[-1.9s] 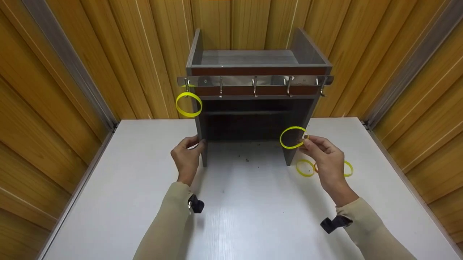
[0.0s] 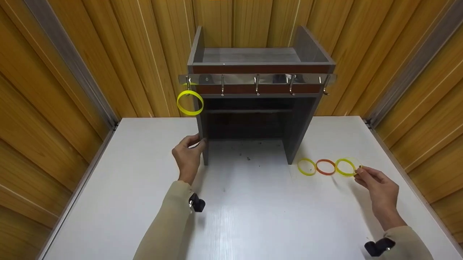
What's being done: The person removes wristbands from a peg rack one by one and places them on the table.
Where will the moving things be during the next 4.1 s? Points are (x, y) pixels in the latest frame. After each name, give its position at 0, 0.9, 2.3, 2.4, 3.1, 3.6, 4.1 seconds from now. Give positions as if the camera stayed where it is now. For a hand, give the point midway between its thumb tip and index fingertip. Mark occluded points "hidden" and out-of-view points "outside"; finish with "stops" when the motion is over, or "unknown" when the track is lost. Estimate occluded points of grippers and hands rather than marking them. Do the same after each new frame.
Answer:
yellow silicone wristband: (346, 168) (351, 181) stops
right hand: (362, 171) (365, 184) (365, 175) (363, 171) (337, 153) (318, 145) (300, 137)

